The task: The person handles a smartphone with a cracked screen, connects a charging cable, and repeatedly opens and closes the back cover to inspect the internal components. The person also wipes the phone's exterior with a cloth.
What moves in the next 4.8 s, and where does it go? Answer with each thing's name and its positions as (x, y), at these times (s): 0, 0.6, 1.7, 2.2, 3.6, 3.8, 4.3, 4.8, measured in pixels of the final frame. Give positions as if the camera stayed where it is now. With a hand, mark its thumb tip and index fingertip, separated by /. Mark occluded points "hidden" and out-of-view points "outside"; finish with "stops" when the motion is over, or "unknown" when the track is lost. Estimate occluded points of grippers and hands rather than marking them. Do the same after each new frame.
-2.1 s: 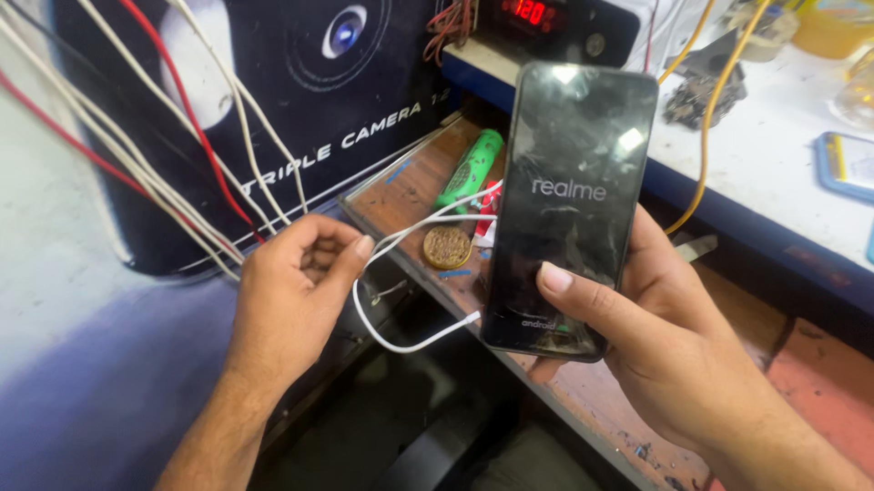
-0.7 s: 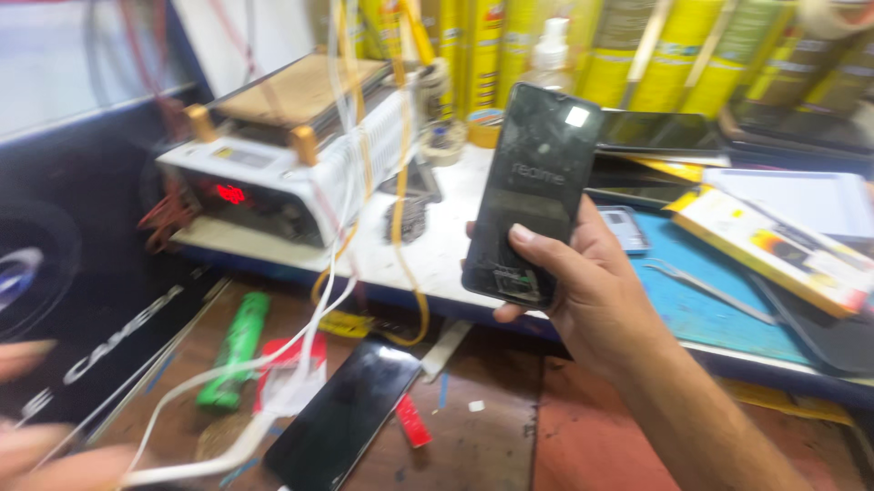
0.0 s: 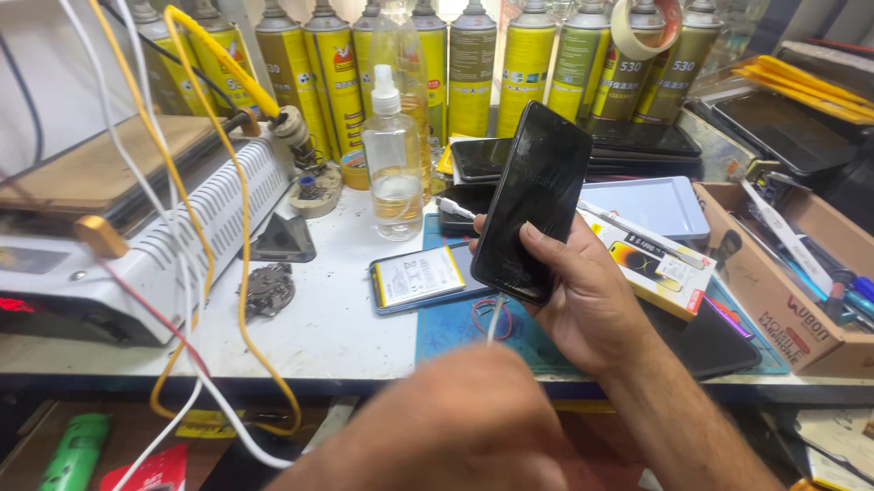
black realme smartphone: (533, 202) (504, 227) (519, 232) (484, 242) (492, 236) (492, 232) (526, 214) (523, 209)
white charging cable: (494, 321) (465, 369) (420, 394) (472, 414) stops
white charging cable: hidden hidden hidden outside hidden (294, 477) (430, 408) (420, 401)
left hand: (540, 477)/(537, 455) (430, 227)/(427, 198) (433, 246)/(437, 234) (335, 273)/(333, 251) outside (311, 482)/(305, 452) (491, 314)/(495, 305) (483, 316)/(492, 320)
right hand: (530, 226)/(507, 205) (500, 270)/(487, 221) (522, 223)/(495, 220) (486, 242)/(464, 238) (483, 253)/(474, 234) (485, 247)/(477, 224) (520, 229)/(509, 208) (502, 239)/(503, 207)

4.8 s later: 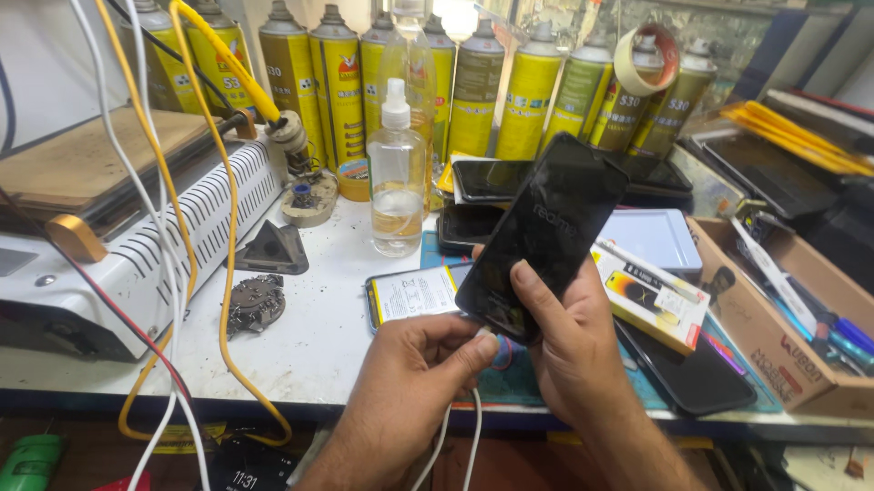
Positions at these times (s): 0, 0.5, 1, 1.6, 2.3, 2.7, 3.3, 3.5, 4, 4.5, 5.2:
black realme smartphone: (544, 237) (533, 239) (538, 233) (535, 237) (545, 241) (543, 238) (520, 256) (507, 262) (503, 267) stops
white charging cable: (440, 439) (456, 459) (486, 437) (489, 429) (477, 428) (479, 426) (507, 416) (505, 426) (507, 436) stops
left hand: (497, 345)/(504, 348) (498, 350)/(498, 357) (497, 346)/(501, 351) (495, 346)/(499, 352) (494, 356)/(494, 341) (490, 352)/(485, 344) (487, 345)/(487, 332) (486, 345)/(491, 334) (481, 351)/(488, 331) stops
right hand: (523, 266)/(521, 232) (516, 276)/(510, 241) (524, 274)/(512, 247) (521, 275)/(512, 251) (530, 272)/(517, 250) (527, 273)/(510, 254) (512, 294)/(499, 262) (505, 303)/(489, 271) (499, 308)/(487, 274) (499, 307)/(482, 281) (498, 305)/(482, 281)

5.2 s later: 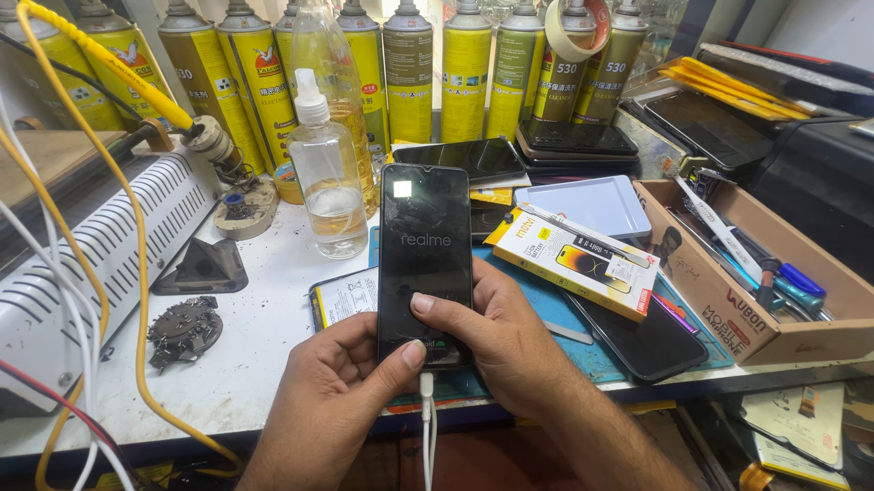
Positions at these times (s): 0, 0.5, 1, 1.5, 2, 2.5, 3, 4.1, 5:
black realme smartphone: (426, 265) (424, 264) (424, 272) (417, 271) (407, 263) (400, 278) (401, 279) (402, 288) (404, 289)
white charging cable: (426, 447) (424, 460) (428, 452) (428, 451) (432, 457) (434, 468) (435, 474) (438, 458) (440, 460)
left hand: (414, 352)/(421, 326) (416, 348)/(426, 325) (417, 347)/(425, 326) (414, 344)/(419, 322) (408, 349)/(402, 302) (400, 346)/(392, 301) (401, 349)/(390, 303) (398, 355)/(368, 281) (400, 357)/(370, 283)
right hand: (424, 301)/(411, 276) (420, 300)/(407, 275) (425, 299)/(417, 274) (428, 293)/(415, 261) (439, 278)/(422, 242) (428, 298)/(417, 253) (430, 302)/(419, 258) (432, 304)/(421, 261) (434, 305)/(424, 262)

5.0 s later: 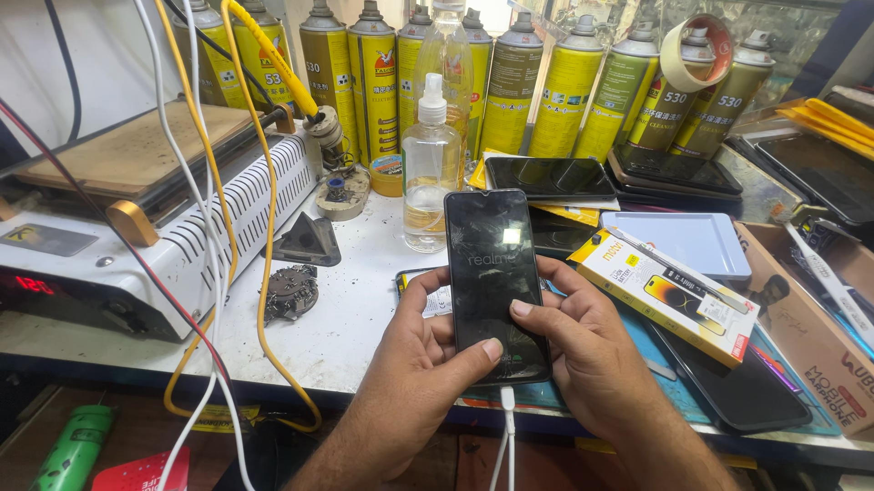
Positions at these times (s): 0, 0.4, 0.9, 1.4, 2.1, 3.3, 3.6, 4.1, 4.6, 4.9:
white charging cable: (512, 453) (512, 456) (512, 458) (513, 457) (512, 459) (512, 459) (510, 449) (504, 399) (510, 418) (514, 460)

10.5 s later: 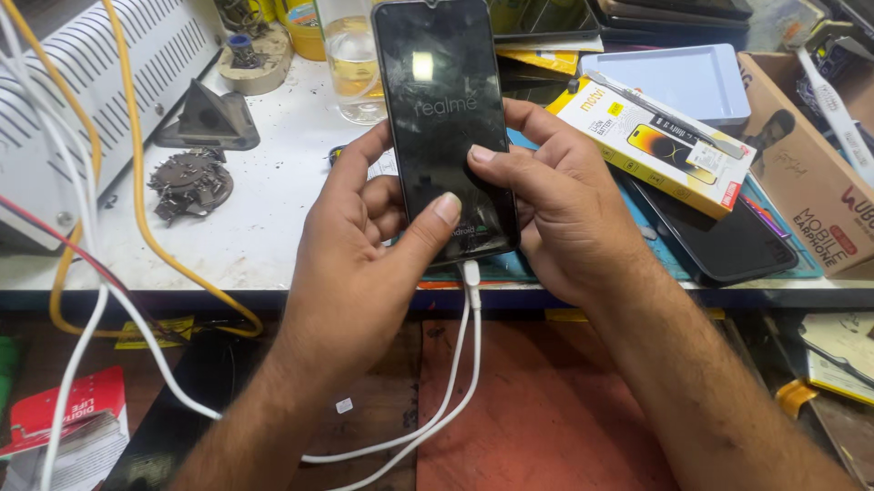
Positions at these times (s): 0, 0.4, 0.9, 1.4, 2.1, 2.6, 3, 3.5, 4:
black realme smartphone: (445, 131) (457, 125) (461, 126) (470, 137) (367, 191) (371, 200) (396, 218) (409, 232) (414, 241)
white charging cable: (478, 355) (498, 333) (499, 338) (499, 348) (418, 376) (362, 380) (363, 378) (366, 380) hidden
left hand: (446, 208)/(407, 130) (429, 216)/(385, 168) (433, 226)/(395, 195) (458, 172)/(462, 129) (281, 123)/(439, 132) (278, 116)/(465, 133) (322, 128)/(476, 155) (350, 146)/(489, 211) (362, 155)/(483, 210)
right hand: (483, 156)/(468, 110) (495, 139)/(478, 99) (500, 138)/(485, 102) (505, 143)/(489, 109) (439, 254)/(397, 176) (486, 157)/(494, 82) (482, 162)/(474, 88) (484, 166)/(481, 107) (473, 170)/(468, 121)

